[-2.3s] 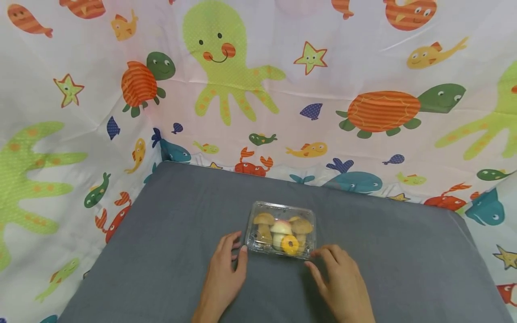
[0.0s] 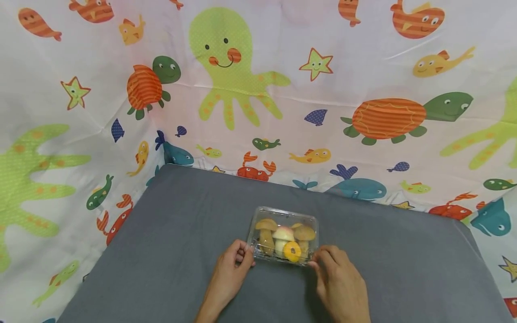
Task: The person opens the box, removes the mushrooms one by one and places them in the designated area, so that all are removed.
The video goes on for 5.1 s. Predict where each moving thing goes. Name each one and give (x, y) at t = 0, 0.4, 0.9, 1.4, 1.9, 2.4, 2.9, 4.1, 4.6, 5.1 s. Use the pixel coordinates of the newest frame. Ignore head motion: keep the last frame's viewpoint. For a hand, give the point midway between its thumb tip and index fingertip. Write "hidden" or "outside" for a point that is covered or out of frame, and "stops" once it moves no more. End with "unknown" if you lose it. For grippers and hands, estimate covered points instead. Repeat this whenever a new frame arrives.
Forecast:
clear plastic clamshell box: (284, 236) (284, 236) (285, 235) (286, 235) (285, 231) stops
right hand: (312, 261) (313, 259) (320, 248) (327, 232) (329, 211) (329, 198) (328, 193) (322, 203) (320, 204) (318, 207)

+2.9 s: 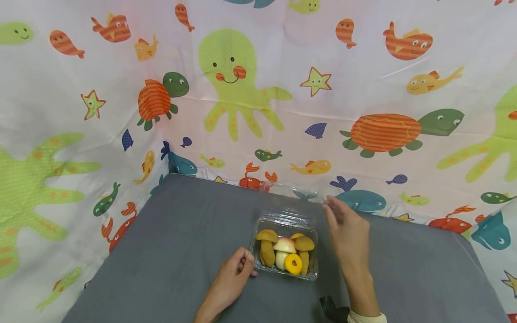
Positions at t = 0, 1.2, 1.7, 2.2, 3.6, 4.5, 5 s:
right hand: (328, 202) (323, 212) (320, 214) (319, 216) (324, 221) (315, 246) (308, 247)

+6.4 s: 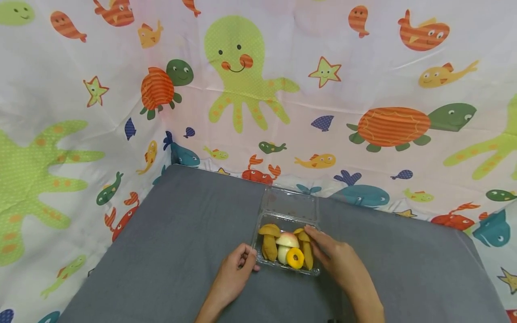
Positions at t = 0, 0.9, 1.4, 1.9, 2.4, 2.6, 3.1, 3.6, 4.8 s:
tan toy mushroom: (306, 247) (317, 239) (333, 233) (342, 231) (346, 229) (344, 227) (337, 227) (335, 229) (332, 231)
right hand: (310, 237) (321, 227) (339, 221) (347, 220) (350, 217) (348, 216) (340, 215) (338, 216) (334, 219)

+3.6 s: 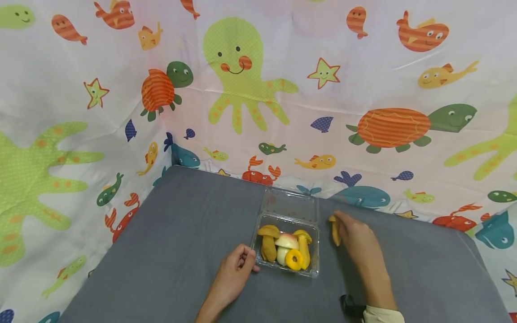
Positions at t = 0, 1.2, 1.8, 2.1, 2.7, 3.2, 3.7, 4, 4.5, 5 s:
right hand: (338, 217) (334, 220) (310, 220) (307, 225) (288, 228) (278, 231) (269, 232) stops

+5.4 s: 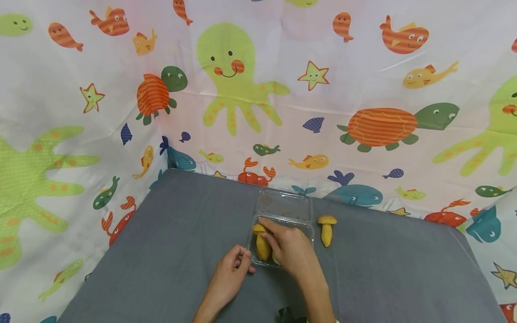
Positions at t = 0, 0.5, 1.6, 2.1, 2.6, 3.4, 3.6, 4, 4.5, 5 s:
tan toy mushroom: (263, 240) (261, 238) (276, 233) (286, 231) (297, 228) (313, 228) (319, 229) (327, 229) (338, 231) (347, 231)
right hand: (262, 227) (264, 224) (280, 220) (292, 218) (304, 216) (322, 216) (329, 217) (337, 217) (345, 217) (353, 216)

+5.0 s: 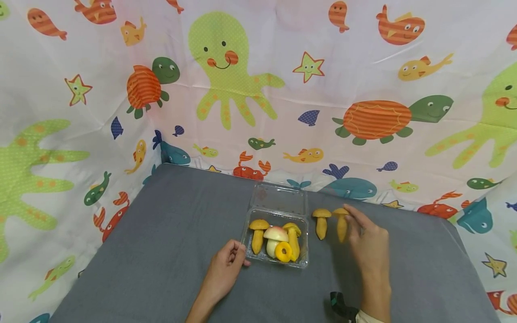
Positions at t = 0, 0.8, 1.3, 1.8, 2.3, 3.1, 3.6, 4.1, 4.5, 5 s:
right hand: (348, 210) (350, 210) (348, 209) (345, 211) (343, 212) (344, 213) (325, 217) (310, 227) (303, 237) (299, 247)

